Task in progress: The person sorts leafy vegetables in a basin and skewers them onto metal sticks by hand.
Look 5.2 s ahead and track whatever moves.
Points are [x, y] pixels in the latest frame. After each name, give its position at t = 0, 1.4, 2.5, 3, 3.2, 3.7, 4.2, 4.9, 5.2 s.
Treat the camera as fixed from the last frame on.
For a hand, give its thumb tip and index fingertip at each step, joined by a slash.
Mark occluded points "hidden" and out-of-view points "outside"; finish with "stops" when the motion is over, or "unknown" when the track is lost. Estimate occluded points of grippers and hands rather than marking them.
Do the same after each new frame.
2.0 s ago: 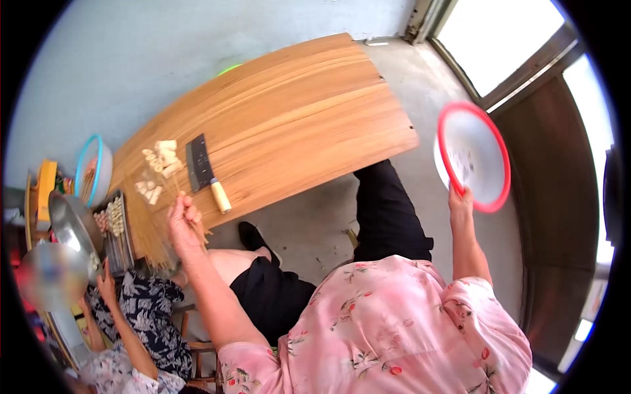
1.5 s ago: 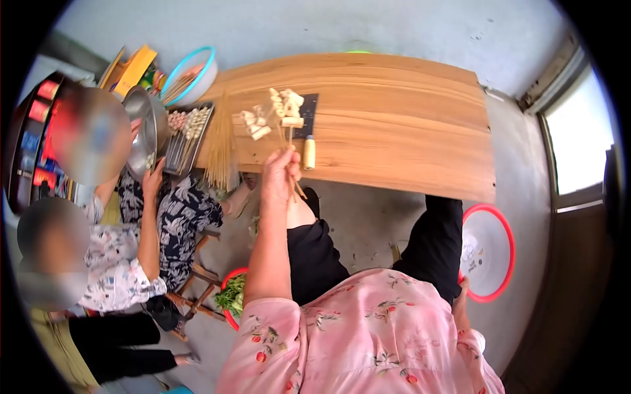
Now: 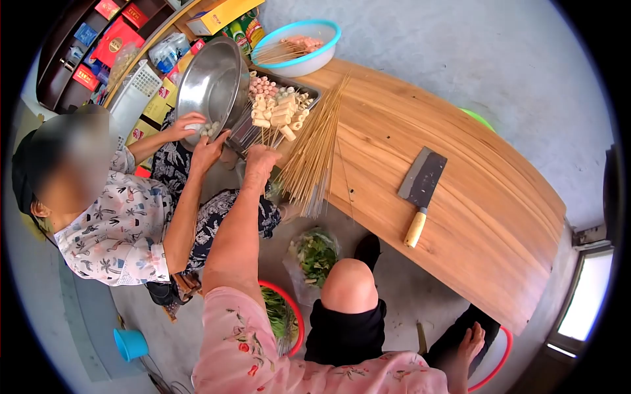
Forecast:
bunch of bamboo skewers with pale food rolls: [273, 120] [258, 91] hidden hidden hidden hidden hidden [266, 121] [266, 121]
red-rimmed basin of leafy greens: [277, 318] [277, 318] [277, 318] [277, 318] [252, 343] [253, 331] [260, 333] [254, 347] [250, 365]
left hand: [280, 154]/[276, 154] [259, 136]/[253, 132] [330, 327]/[331, 321] [306, 352]/[298, 347] [307, 344]/[304, 344] [289, 336]/[291, 336] [293, 348]/[290, 345] [267, 370]/[262, 353] [263, 383]/[257, 362]
right hand: [470, 331]/[476, 323] [461, 328]/[464, 322] [458, 338]/[460, 332] [454, 336]/[457, 330] [453, 337]/[456, 330] [453, 337]/[454, 332] [453, 334]/[455, 327] [326, 319]/[336, 300] [318, 323]/[325, 308]

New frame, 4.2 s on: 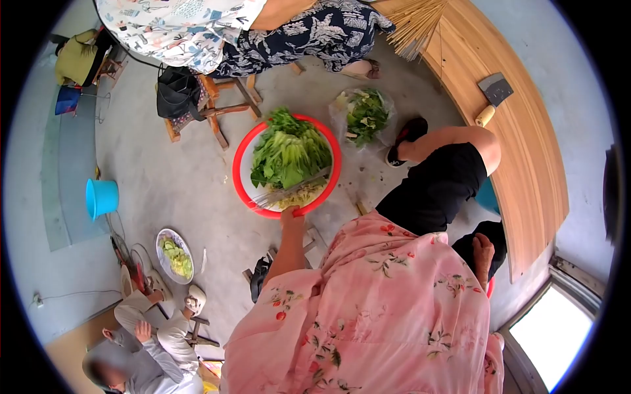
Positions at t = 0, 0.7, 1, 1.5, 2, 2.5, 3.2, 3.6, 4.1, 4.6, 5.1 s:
red-rimmed basin of leafy greens: [287, 165] [311, 138] [325, 131] [405, 97] [536, 111] [524, 162] [518, 124] [515, 105] [516, 104] [514, 102] [512, 100]
bundle of metal skewers: [290, 190] [290, 190] [290, 190] [290, 190] [290, 190] [290, 190] [290, 190] [290, 190] [459, 88] [463, 93] [464, 93]
left hand: [297, 209]/[294, 204] [292, 208]/[283, 190] [295, 216]/[285, 192] [327, 183]/[321, 151] [486, 81]/[483, 61] [489, 127]/[487, 119] [473, 85]/[472, 79] [465, 59]/[463, 47] [486, 55]/[479, 55] [499, 59]/[495, 59] [497, 62]/[491, 61]
right hand: [476, 239]/[477, 234] [421, 135]/[425, 126] [416, 134]/[412, 131] [501, 164]/[497, 151] [556, 193]/[555, 186] [527, 222]/[526, 218] [530, 184]/[525, 179] [530, 162]/[523, 158] stops

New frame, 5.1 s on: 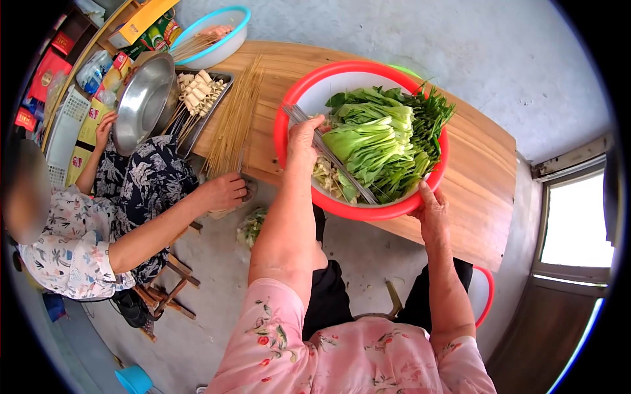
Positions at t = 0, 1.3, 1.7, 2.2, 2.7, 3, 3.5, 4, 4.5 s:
bundle of metal skewers: [329, 154] [286, 157] [198, 177] [198, 177] [214, 170] [227, 162] [440, 180] [507, 204] [520, 210]
left hand: [322, 114]/[319, 116] [288, 112]/[301, 118] [241, 110]/[258, 114] [174, 134]/[188, 129] [184, 126]/[197, 122] [233, 108]/[246, 103] [416, 132]/[429, 142] [463, 248]/[455, 242] [383, 226]/[383, 225]
right hand: [425, 182]/[417, 178] [354, 157]/[358, 123] [353, 156]/[356, 123] [356, 158]/[359, 125] [379, 128]/[377, 118] [316, 205]/[317, 181] [490, 154]/[459, 126] [564, 206]/[554, 179] [523, 190]/[516, 174]

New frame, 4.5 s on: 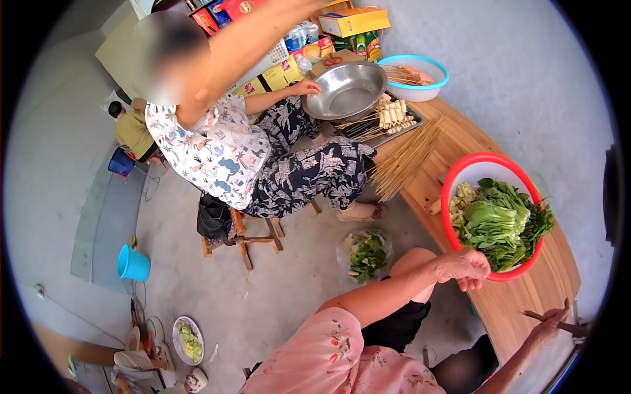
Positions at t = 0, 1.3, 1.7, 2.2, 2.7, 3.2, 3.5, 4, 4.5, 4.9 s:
bundle of metal skewers: [557, 324] [546, 310] [544, 309] [507, 314] [495, 300] [500, 293] [501, 292] [501, 289] stops
left hand: [489, 273]/[485, 276] [474, 298]/[474, 292] [477, 300]/[477, 293] [484, 327]/[480, 330] [477, 317]/[476, 318] [486, 310]/[487, 313] [487, 308]/[488, 312] [486, 305]/[486, 308] [486, 308]/[491, 299] [482, 307]/[490, 292]
right hand: [567, 309]/[567, 298] [547, 294]/[543, 292] [545, 294]/[538, 289] [519, 297]/[506, 292] [494, 303]/[489, 302] [497, 300]/[493, 303] [498, 302]/[493, 302] [502, 302]/[500, 300] [505, 300]/[503, 298] [499, 306]/[497, 302]

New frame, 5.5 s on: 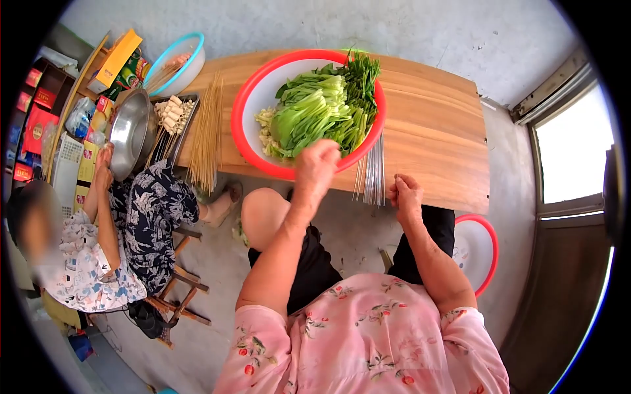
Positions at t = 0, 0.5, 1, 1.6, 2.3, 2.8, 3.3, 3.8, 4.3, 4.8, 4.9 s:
single metal skewer: [399, 167] [416, 187] [407, 184] [406, 154] [400, 141] [404, 154] stops
left hand: [336, 152]/[335, 146] [323, 121]/[309, 90] [324, 131]/[311, 96] [327, 122]/[308, 86] [322, 121]/[307, 87] [318, 113]/[305, 86] [314, 113]/[304, 89] stops
right hand: [397, 178]/[393, 175] [417, 200]/[413, 197] [409, 198]/[406, 195] [408, 166]/[410, 163] [386, 142]/[385, 135] [315, 125]/[323, 122] [313, 116]/[320, 110] [317, 125]/[329, 121] [323, 119]/[331, 121] [325, 123]/[328, 126] [324, 123]/[327, 126]

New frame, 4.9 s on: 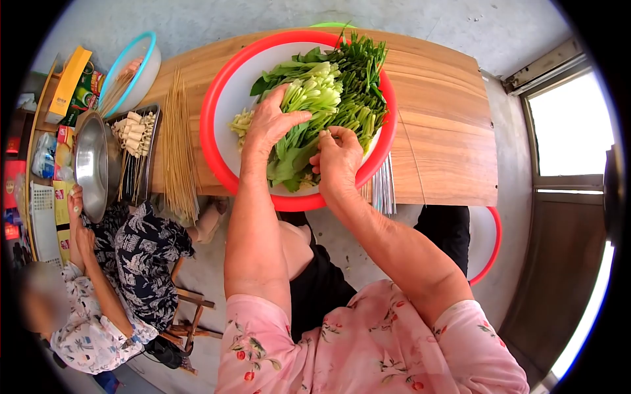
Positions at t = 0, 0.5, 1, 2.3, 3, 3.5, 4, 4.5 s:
bunch of pale-stemmed bok choy: [308, 105] [305, 101] [307, 103] [311, 97] [316, 93] [311, 100] [319, 102] [322, 102]
left hand: [309, 115]/[292, 88] [310, 113]/[291, 87] [304, 114]/[288, 84] [302, 110]/[288, 74] [327, 108]/[318, 58] [313, 119]/[303, 76] [316, 116]/[318, 84] [319, 117]/[325, 81]
right hand: [324, 133]/[327, 134] [328, 102]/[328, 104] [348, 104]/[344, 101] [308, 115]/[333, 110] [313, 117]/[334, 112] [307, 125]/[322, 106] [312, 127]/[324, 111] [310, 124]/[320, 111]

